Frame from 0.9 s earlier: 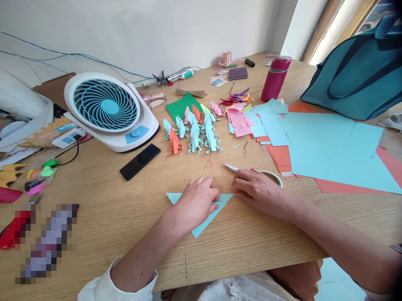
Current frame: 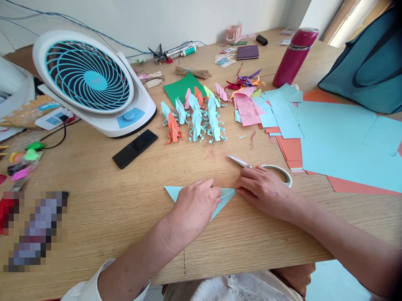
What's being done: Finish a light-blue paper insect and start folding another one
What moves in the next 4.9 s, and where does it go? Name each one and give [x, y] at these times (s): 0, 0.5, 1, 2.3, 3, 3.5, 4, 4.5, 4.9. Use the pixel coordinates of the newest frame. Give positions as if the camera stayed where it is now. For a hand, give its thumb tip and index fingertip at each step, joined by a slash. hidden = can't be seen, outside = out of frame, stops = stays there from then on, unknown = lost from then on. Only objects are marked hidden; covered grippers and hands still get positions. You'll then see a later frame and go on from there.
light-blue folded paper triangle: [201, 201] [202, 207] [202, 205] [215, 196] [219, 196] [216, 195] stops
left hand: [217, 198]/[216, 203] [215, 189]/[211, 197] [212, 189]/[209, 190] [217, 184]/[217, 185] [218, 183]/[222, 184] [217, 183]/[218, 187] [219, 183]/[221, 188] [220, 183]/[223, 186] [218, 184]/[215, 190]
right hand: [237, 186]/[242, 192] [236, 186]/[242, 191] [234, 186]/[241, 191] [233, 183]/[235, 177] [244, 173]/[245, 183] [244, 172]/[252, 187] [242, 173]/[245, 185] stops

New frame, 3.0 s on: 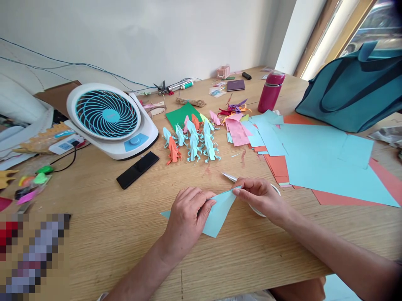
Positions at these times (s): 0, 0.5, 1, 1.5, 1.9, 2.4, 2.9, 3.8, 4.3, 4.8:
light-blue folded paper triangle: [214, 212] [210, 211] [211, 213] [213, 213] [211, 213] [211, 222] [210, 218] [211, 224] stops
left hand: [212, 200]/[216, 201] [211, 199]/[212, 203] [213, 199]/[215, 204] [214, 199]/[217, 202] [212, 200]/[210, 206] [218, 209]/[213, 211] [203, 208]/[199, 210] [202, 208]/[202, 209] [204, 218]/[208, 218] [208, 230]/[219, 219]
right hand: [233, 189]/[236, 198] [233, 188]/[242, 202] [232, 189]/[237, 200] [230, 191]/[235, 200] [231, 191]/[236, 200] [226, 205]/[232, 211] [228, 200]/[233, 207] [229, 211]/[229, 211] [234, 212]/[221, 219] [235, 223]/[222, 224]

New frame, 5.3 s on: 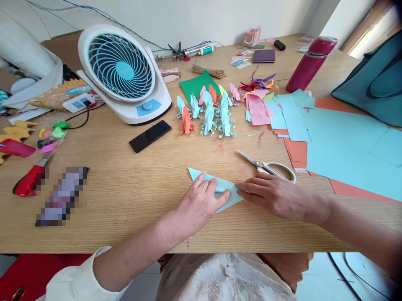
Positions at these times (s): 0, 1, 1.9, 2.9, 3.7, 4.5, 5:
left hand: [216, 198]/[226, 192] [217, 199]/[227, 192] [213, 202]/[222, 194] [190, 203]/[202, 195] [196, 207]/[203, 197] [201, 193]/[202, 193] [212, 190]/[205, 177]
right hand: [252, 198]/[241, 199] [225, 186]/[211, 183] [226, 189]/[209, 185] [229, 187]/[209, 184] [229, 197]/[214, 196] unknown

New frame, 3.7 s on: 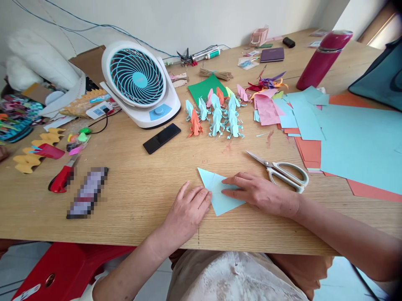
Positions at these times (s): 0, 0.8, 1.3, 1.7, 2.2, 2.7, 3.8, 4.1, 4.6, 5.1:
light-blue folded paper triangle: [221, 192] [227, 192] [225, 194] [228, 190] [228, 160] [237, 174] [226, 157] [222, 153] [222, 151] [222, 142]
left hand: [206, 206]/[212, 196] [211, 192]/[212, 192] [221, 190]/[214, 176] [225, 182]/[221, 177] [227, 149]/[226, 149] [240, 162]/[238, 161] [218, 141]/[213, 152] [213, 138]/[212, 144] [214, 139]/[212, 143] [214, 138]/[213, 135]

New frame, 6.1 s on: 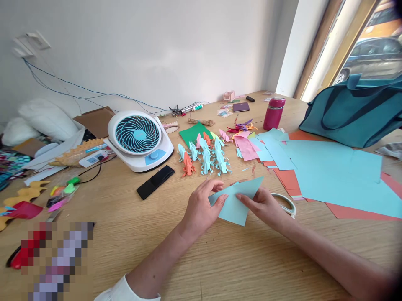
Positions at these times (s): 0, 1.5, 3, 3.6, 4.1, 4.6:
light-blue folded paper triangle: [235, 201] [230, 191] [235, 194] [233, 203] [227, 209] [226, 211]
left hand: [226, 195]/[226, 186] [221, 191]/[220, 192] [224, 194]/[223, 197] [227, 196]/[222, 199] [227, 194]/[224, 198] [225, 189]/[223, 195]
right hand: [236, 194]/[233, 195] [235, 193]/[236, 195] [238, 192]/[237, 194] [240, 201]/[233, 200] [243, 203]/[226, 196] [244, 204]/[224, 204]

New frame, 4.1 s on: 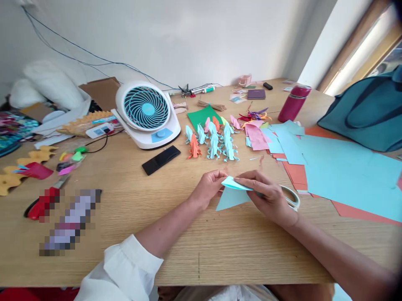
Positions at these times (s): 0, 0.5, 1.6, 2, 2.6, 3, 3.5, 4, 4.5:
light-blue folded paper triangle: [234, 192] [232, 194] [235, 176] [237, 178] [246, 170] [244, 169] [247, 167] [251, 169] [247, 173]
left hand: [235, 179]/[230, 182] [234, 174]/[230, 179] [226, 165]/[221, 168] [230, 168]/[223, 170] [242, 183]/[234, 186] [241, 181]/[234, 187] [244, 188]/[235, 193] [243, 190]/[235, 195] [239, 183]/[233, 187]
right hand: [250, 189]/[235, 180] [251, 191]/[231, 187] [227, 194]/[230, 199] [228, 194]/[233, 202] [238, 183]/[240, 193] [236, 186]/[241, 193] [239, 183]/[243, 191] [241, 181]/[245, 188] [236, 188]/[237, 188]

